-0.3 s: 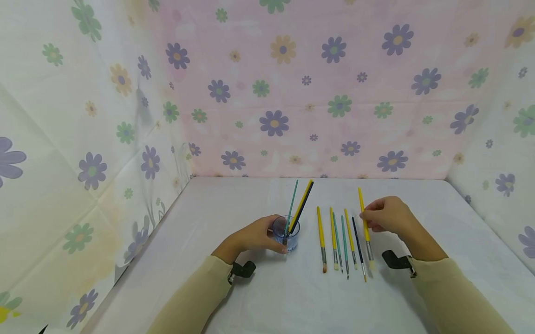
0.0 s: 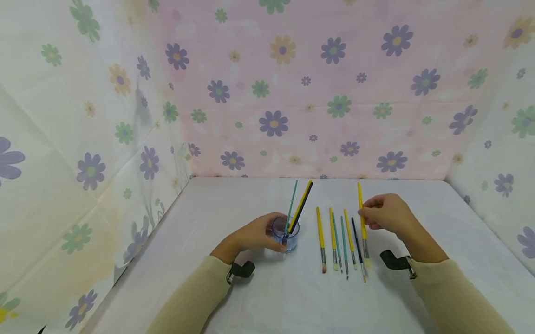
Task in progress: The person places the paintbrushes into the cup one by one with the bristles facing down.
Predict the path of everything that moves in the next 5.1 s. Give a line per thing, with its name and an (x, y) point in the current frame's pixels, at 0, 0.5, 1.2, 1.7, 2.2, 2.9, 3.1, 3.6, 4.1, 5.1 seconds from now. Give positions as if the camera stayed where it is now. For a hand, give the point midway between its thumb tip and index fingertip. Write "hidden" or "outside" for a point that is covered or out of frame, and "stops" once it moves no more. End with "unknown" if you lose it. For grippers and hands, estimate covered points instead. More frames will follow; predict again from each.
thick yellow paintbrush: (364, 225) (359, 216) (344, 189) (329, 183) (316, 190) (306, 200) (304, 203) (301, 209) stops
right hand: (355, 209) (354, 203) (339, 180) (326, 176) (314, 184) (302, 193) (300, 195) (297, 200) stops

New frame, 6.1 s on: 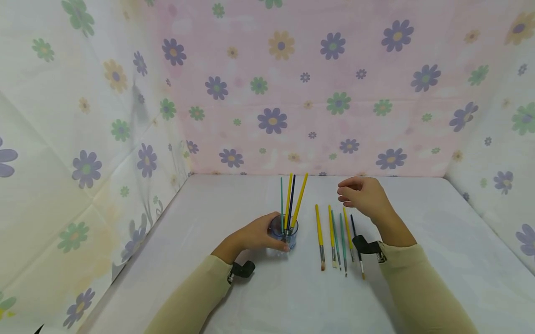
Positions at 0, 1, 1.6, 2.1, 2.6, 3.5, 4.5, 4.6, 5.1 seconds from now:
thin dark blue paintbrush: (356, 236) (356, 236) (353, 245) (354, 242) (352, 241) (357, 238) (355, 222) (354, 220) (352, 214)
right hand: (333, 189) (349, 212) (347, 222) (349, 220) (349, 226) (354, 223) (353, 201) (352, 200) (351, 192)

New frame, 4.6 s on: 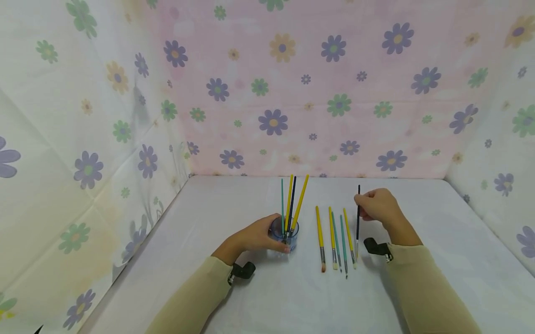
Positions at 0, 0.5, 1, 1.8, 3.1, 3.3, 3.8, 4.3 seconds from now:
thin dark blue paintbrush: (358, 221) (356, 214) (351, 202) (344, 189) (310, 201) (306, 205) (300, 212) (299, 216)
right hand: (352, 201) (352, 193) (349, 184) (346, 176) (311, 189) (306, 192) (301, 199) (299, 204)

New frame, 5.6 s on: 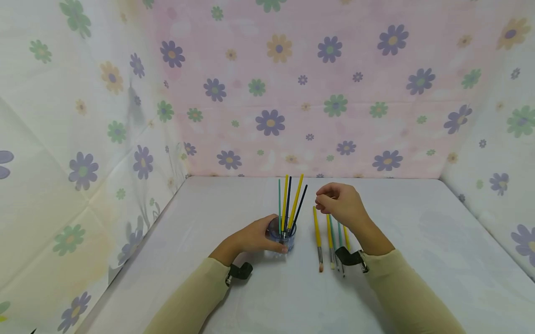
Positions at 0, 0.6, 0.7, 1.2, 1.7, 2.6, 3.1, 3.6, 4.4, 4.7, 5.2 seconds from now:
thin yellow paintbrush: (346, 238) (346, 238) (346, 238) (346, 238) (346, 238) (350, 239) (350, 239) (350, 239) (350, 228) (349, 222) (347, 216)
right hand: (311, 197) (331, 192) (334, 193) (338, 204) (339, 216) (344, 224) (343, 225) (344, 223) (344, 212) (343, 205) (342, 199)

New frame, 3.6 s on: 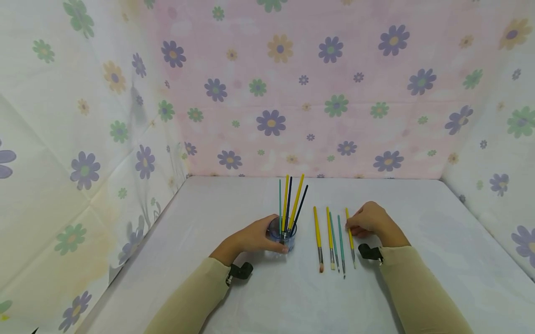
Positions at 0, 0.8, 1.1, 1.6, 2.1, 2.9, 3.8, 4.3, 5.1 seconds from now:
thin yellow paintbrush: (350, 238) (350, 227) (348, 221) (346, 214) (341, 204) (334, 194) (319, 193) (311, 197) (302, 208)
right hand: (345, 224) (344, 212) (344, 205) (343, 199) (337, 193) (332, 183) (317, 185) (309, 189) (300, 198)

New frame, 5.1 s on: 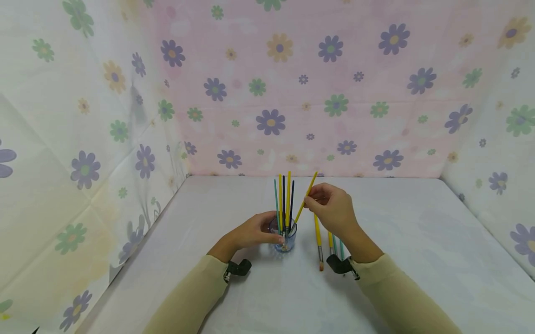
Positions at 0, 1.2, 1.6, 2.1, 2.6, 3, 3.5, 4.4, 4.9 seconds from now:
right hand: (300, 197) (290, 206) (288, 206) (288, 207) (304, 200) (319, 196) (331, 202) (333, 220) (333, 227)

